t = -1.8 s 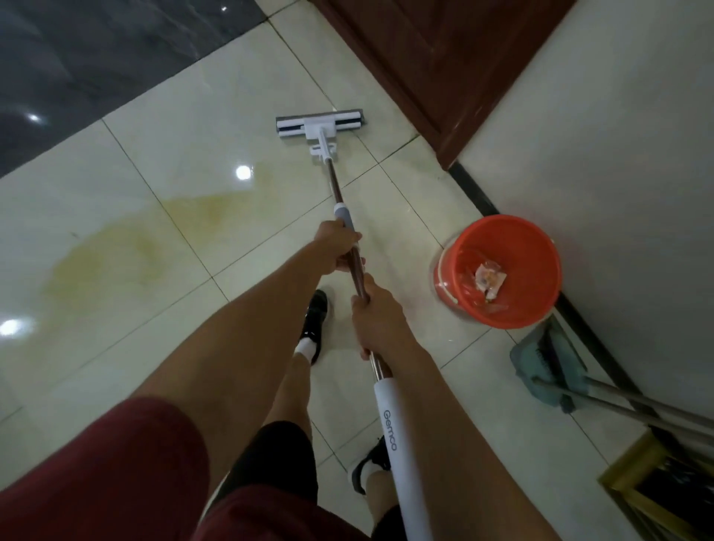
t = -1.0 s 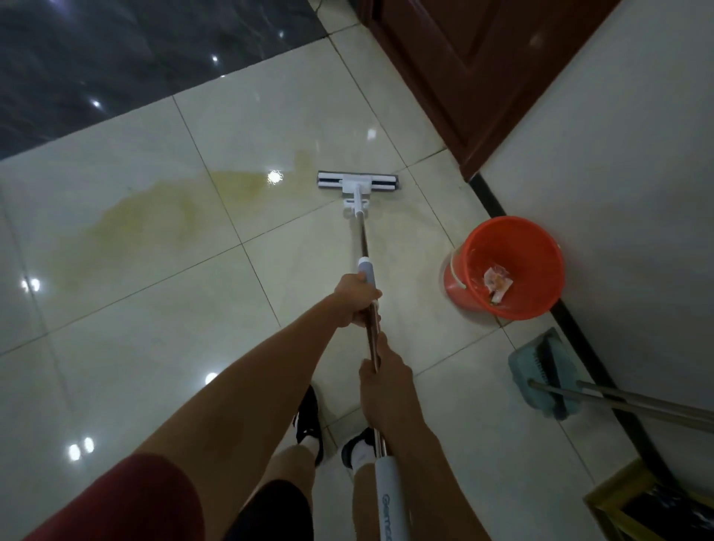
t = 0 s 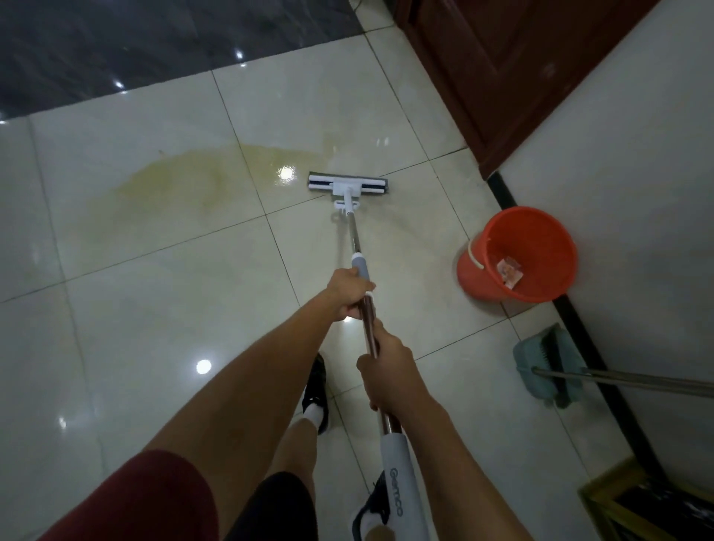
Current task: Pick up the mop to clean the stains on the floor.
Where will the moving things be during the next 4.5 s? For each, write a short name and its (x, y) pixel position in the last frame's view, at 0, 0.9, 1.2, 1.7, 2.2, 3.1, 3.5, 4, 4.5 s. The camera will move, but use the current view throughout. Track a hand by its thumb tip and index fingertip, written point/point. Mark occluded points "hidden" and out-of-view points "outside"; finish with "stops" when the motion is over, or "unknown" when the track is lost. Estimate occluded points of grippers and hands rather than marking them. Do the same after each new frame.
white sponge mop with metal pole: (359, 264) (212, 341) (150, 265) (78, 177) (34, 95) (13, 231) (10, 293) (89, 375) (103, 400)
left hand: (373, 288)/(368, 287) (246, 346)/(244, 343) (188, 276)/(190, 278) (120, 191)/(125, 196) (73, 113)/(75, 118) (66, 243)/(74, 247) (66, 299)/(75, 302) (140, 372)/(146, 374) (150, 395)/(155, 398)
right hand: (365, 350)/(370, 316) (264, 428)/(249, 389) (180, 327)/(178, 304) (95, 210)/(100, 208) (55, 119)/(62, 116) (29, 274)/(36, 255) (31, 348)/(38, 318) (122, 447)/(118, 408) (133, 476)/(139, 448)

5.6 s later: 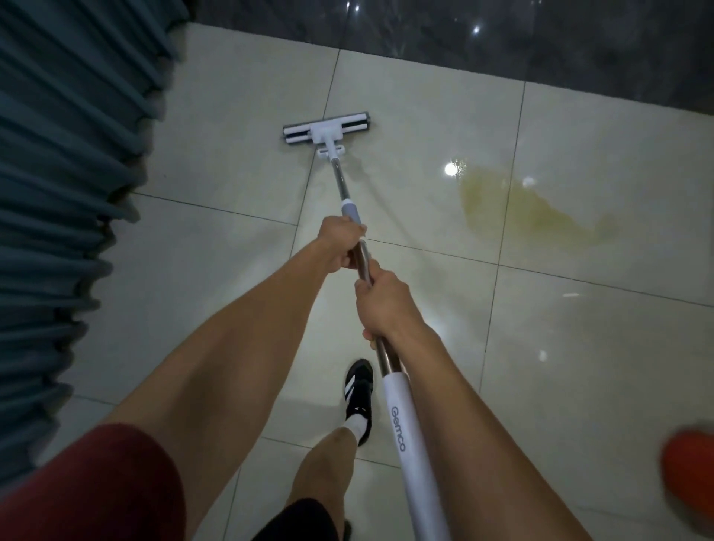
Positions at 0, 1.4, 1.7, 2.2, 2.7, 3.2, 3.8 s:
white sponge mop with metal pole: (350, 211) (315, 369) (343, 332) (431, 240) (503, 94) (493, 78) (350, 230)
left hand: (365, 229)/(362, 235) (316, 383)/(311, 386) (342, 345)/(339, 347) (421, 261)/(412, 266) (488, 131)/(482, 135) (480, 115)/(473, 120) (344, 260)/(335, 258)
right hand: (363, 279)/(364, 265) (244, 464)/(272, 431) (280, 416)/(297, 389) (386, 301)/(402, 283) (467, 124)/(482, 124) (451, 104)/(467, 107) (269, 265)/(301, 264)

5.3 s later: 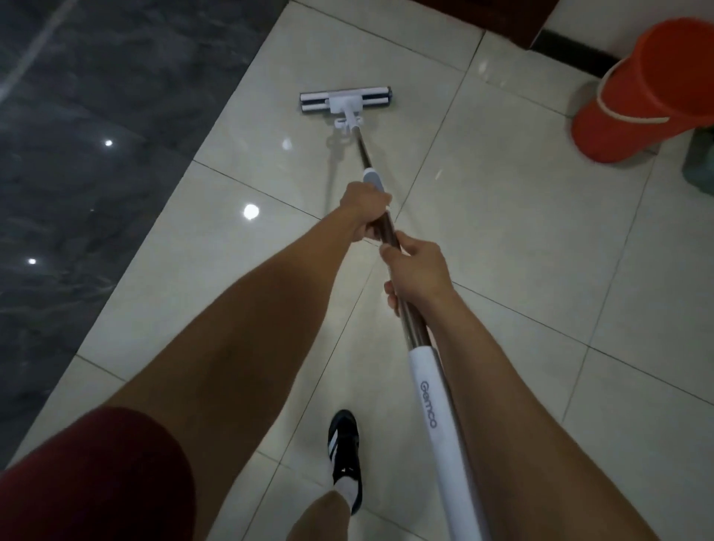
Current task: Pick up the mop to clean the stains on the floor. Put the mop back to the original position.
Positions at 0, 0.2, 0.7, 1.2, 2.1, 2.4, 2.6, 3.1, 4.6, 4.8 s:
white sponge mop with metal pole: (373, 180) (365, 177) (360, 259) outside outside outside outside outside outside outside
left hand: (391, 200)/(382, 206) (383, 202)/(376, 207) (374, 283)/(369, 296) outside outside outside outside outside outside outside
right hand: (389, 246)/(386, 227) (379, 246)/(380, 229) (369, 358)/(369, 335) outside outside outside outside outside outside outside

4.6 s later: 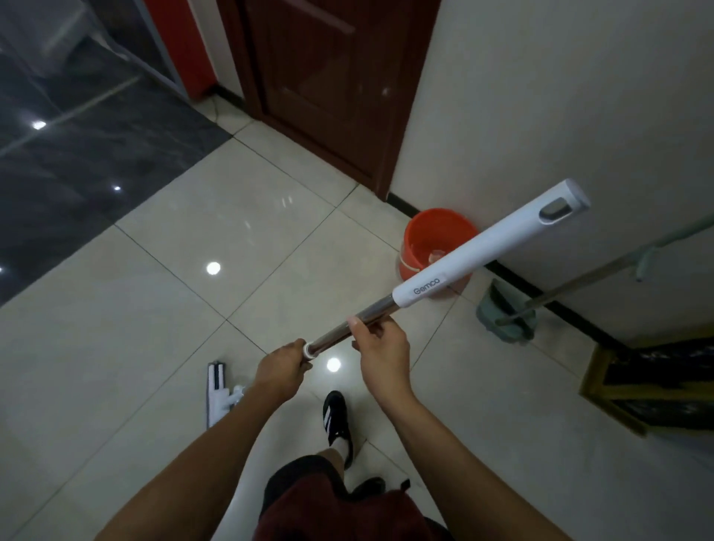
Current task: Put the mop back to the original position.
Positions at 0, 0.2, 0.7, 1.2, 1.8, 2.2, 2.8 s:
white sponge mop with metal pole: (316, 348) (306, 301) (351, 188) (414, 91) (438, 41) (442, 30) (459, 26)
left hand: (308, 361)/(304, 355) (301, 320)/(298, 314) (347, 218)/(340, 212) (405, 124)/(400, 120) (431, 79)/(428, 76) (435, 69)/(433, 67) (455, 45)/(452, 48)
right hand: (353, 319)/(353, 325) (336, 257)/(336, 260) (380, 123)/(380, 123) (443, 21)/(445, 23) outside outside outside

